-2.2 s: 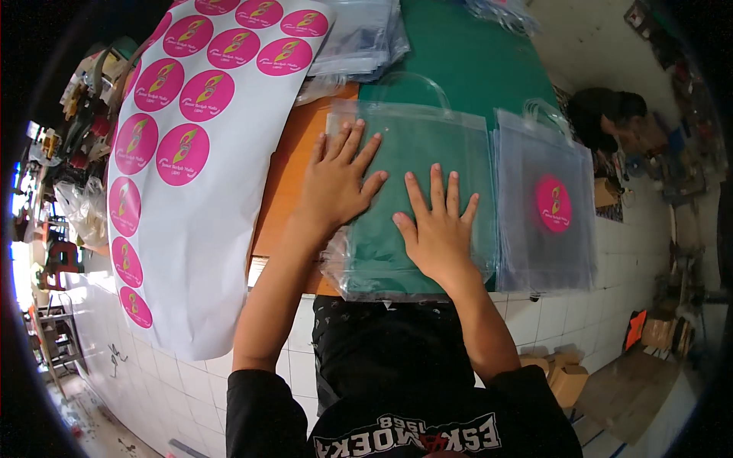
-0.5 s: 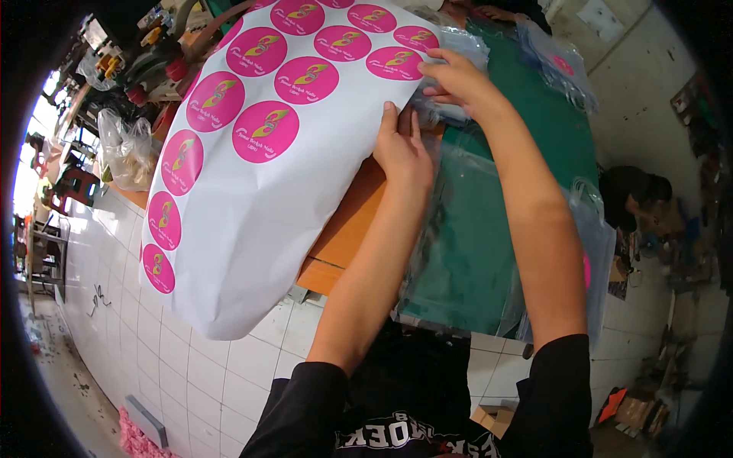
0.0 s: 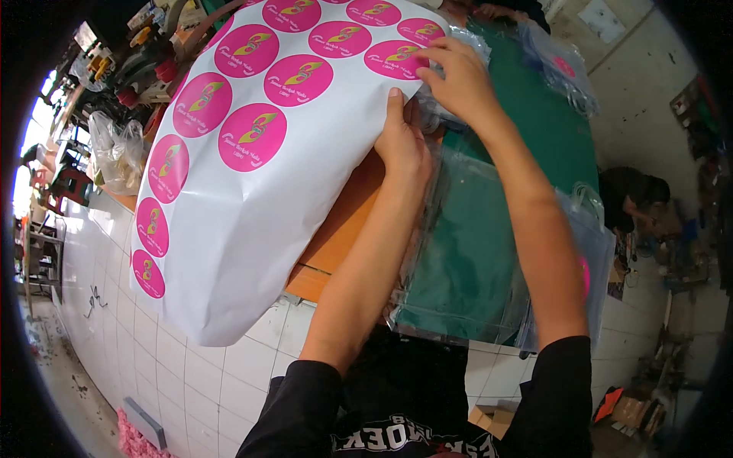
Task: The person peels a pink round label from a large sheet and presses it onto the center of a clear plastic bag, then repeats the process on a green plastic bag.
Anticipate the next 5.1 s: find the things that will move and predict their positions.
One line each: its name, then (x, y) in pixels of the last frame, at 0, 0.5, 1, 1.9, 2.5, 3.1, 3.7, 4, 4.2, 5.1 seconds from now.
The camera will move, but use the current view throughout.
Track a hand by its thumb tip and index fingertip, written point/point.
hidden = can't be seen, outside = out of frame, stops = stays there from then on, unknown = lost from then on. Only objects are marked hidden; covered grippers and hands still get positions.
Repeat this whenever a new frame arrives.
pink round label: (395, 60) (388, 62) (385, 64) (387, 63) (389, 60) (413, 4) (488, 51) (552, 152) (574, 235) (475, 281)
left hand: (389, 86)/(387, 81) (395, 88)/(389, 82) (393, 85)/(398, 81) (395, 89)/(401, 83) (394, 93)/(406, 94) (392, 103)/(391, 104) (415, 88)/(449, 117) (473, 145)/(506, 184) (479, 180)/(510, 214) (462, 268)/(457, 224)
right hand: (425, 63)/(424, 50) (408, 82)/(402, 67) (408, 81)/(406, 74) (409, 82)/(407, 75) (408, 51)/(414, 48) outside (524, 26)/(529, 31) (571, 109)/(578, 106) (584, 181)/(593, 176) (554, 300)/(563, 280)

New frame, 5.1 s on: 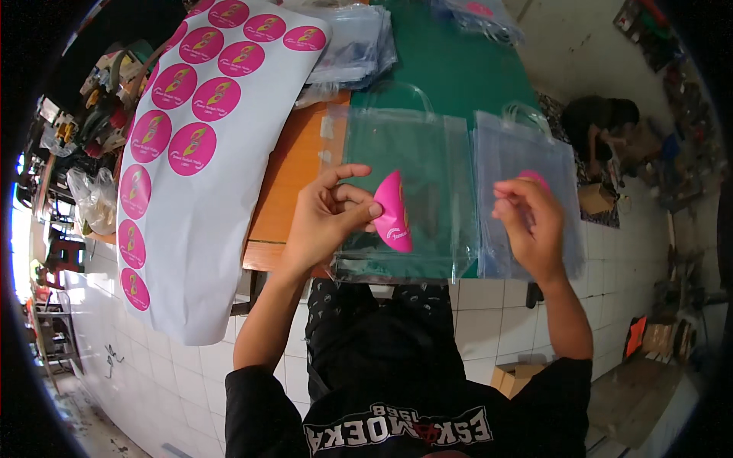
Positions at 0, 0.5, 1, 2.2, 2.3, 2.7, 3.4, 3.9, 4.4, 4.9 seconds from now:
pink round label: (393, 212) (403, 236) (410, 225) (557, 243) (557, 248) (554, 241) (568, 259) (554, 243) (515, 228) (516, 237)
left hand: (377, 203)/(366, 167) (372, 225)/(372, 178) (379, 227)/(368, 176) (425, 192)/(425, 159) (425, 194)/(425, 161) unknown
right hand: (489, 211)/(491, 188) (439, 221)/(419, 221) (438, 226)/(437, 219) (572, 263)/(567, 247) (571, 263)/(567, 248) (566, 257)/(562, 241) (579, 279)/(575, 264) (568, 264)/(564, 254) (535, 249)/(535, 237) (537, 256)/(535, 244)

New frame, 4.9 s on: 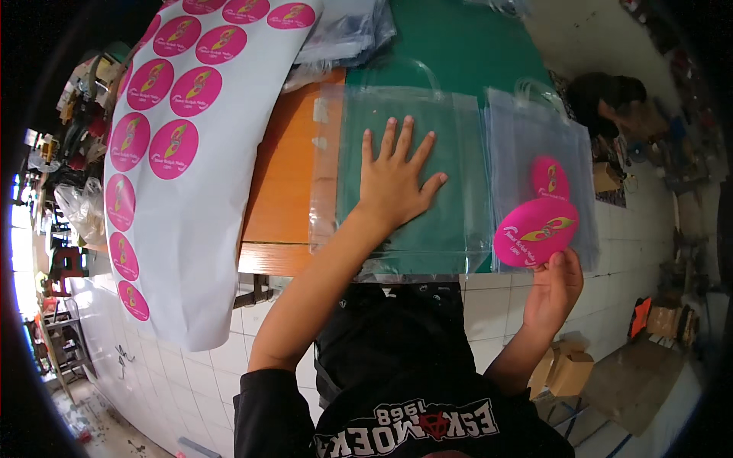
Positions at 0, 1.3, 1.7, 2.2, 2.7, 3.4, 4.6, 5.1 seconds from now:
pink round label: (536, 231) (486, 232) (471, 222) (462, 211) (459, 212) (482, 245) (455, 196) (419, 148)
left hand: (443, 171)/(431, 128) (444, 187)/(458, 196) (428, 212)/(434, 205) (418, 210)/(419, 200) (421, 206)/(418, 200) (436, 259)/(432, 253) (410, 194)/(407, 185) (387, 137)/(382, 142)
right hand: (557, 254)/(555, 239) (520, 255)/(522, 246) (509, 240)/(508, 231) (498, 228)/(496, 221) (494, 223)/(494, 216) (504, 236)/(512, 225) (496, 208)/(497, 203) (456, 145)/(452, 147)

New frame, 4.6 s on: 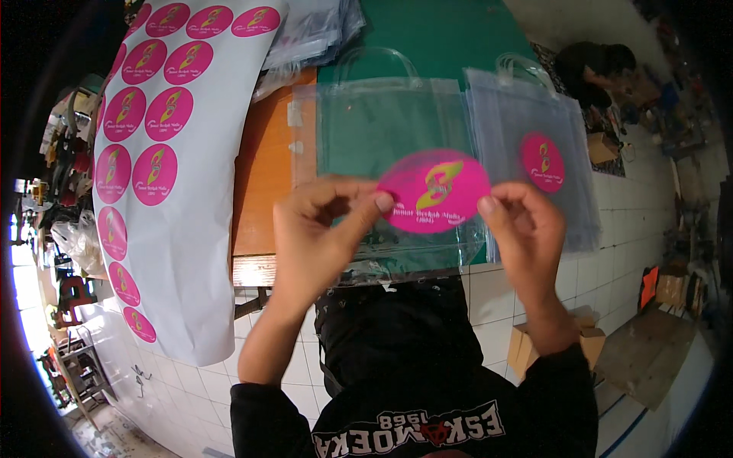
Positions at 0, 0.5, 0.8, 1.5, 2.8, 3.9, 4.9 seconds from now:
pink round label: (433, 191) (393, 143) (387, 158) (384, 165) stops
left hand: (383, 196)/(380, 185) (358, 136)/(354, 142) (360, 153)/(356, 160) (357, 163)/(351, 161) (359, 160)/(353, 166) stops
right hand: (479, 199)/(480, 193) (432, 135)/(429, 137) (420, 152)/(419, 157) (415, 156)/(417, 161) stops

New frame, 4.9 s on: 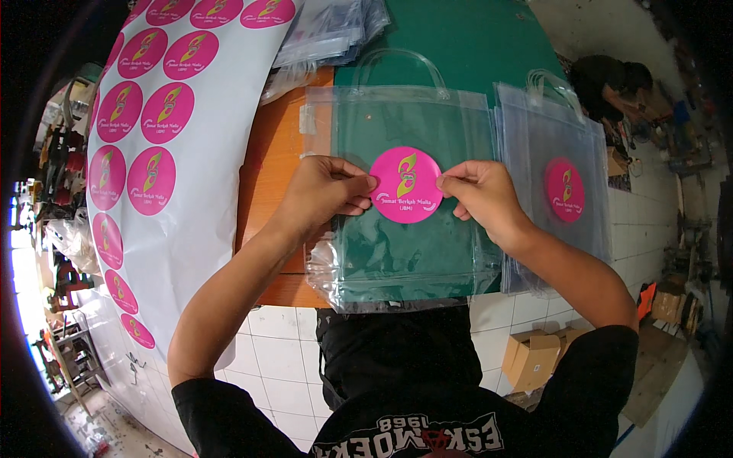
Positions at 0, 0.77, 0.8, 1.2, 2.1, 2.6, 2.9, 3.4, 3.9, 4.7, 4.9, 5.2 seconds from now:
right hand: (438, 176)/(439, 180) (438, 176)/(441, 181) (438, 177)/(440, 181) (437, 179)/(440, 182) (437, 179)/(443, 183) (437, 180)/(442, 183) (438, 179)/(447, 183) (436, 216)/(440, 192) (423, 222)/(442, 180) (425, 201)/(441, 164) (430, 215)/(444, 178) (432, 211)/(443, 174)

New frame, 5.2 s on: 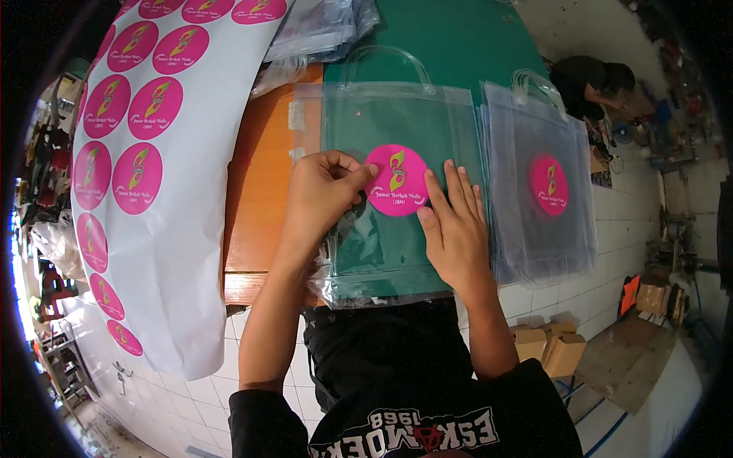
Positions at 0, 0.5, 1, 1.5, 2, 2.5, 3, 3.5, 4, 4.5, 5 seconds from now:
left hand: (376, 164)/(363, 175) (375, 164)/(362, 174) (374, 174)/(354, 152) (378, 182)/(352, 141) (378, 172)/(358, 151) (379, 167)/(359, 154) (377, 170)/(360, 156) (372, 174)/(353, 136) (376, 175)/(369, 135) (387, 172)/(381, 138) (379, 170)/(368, 134)
right hand: (419, 206)/(430, 170) (431, 207)/(424, 187) (436, 210)/(426, 187) (398, 243)/(398, 215) (393, 252)/(396, 219) (389, 256)/(392, 221) (390, 256)/(397, 215) (388, 258)/(395, 218) (389, 254)/(395, 219) (391, 250)/(397, 217) (411, 222)/(405, 186)

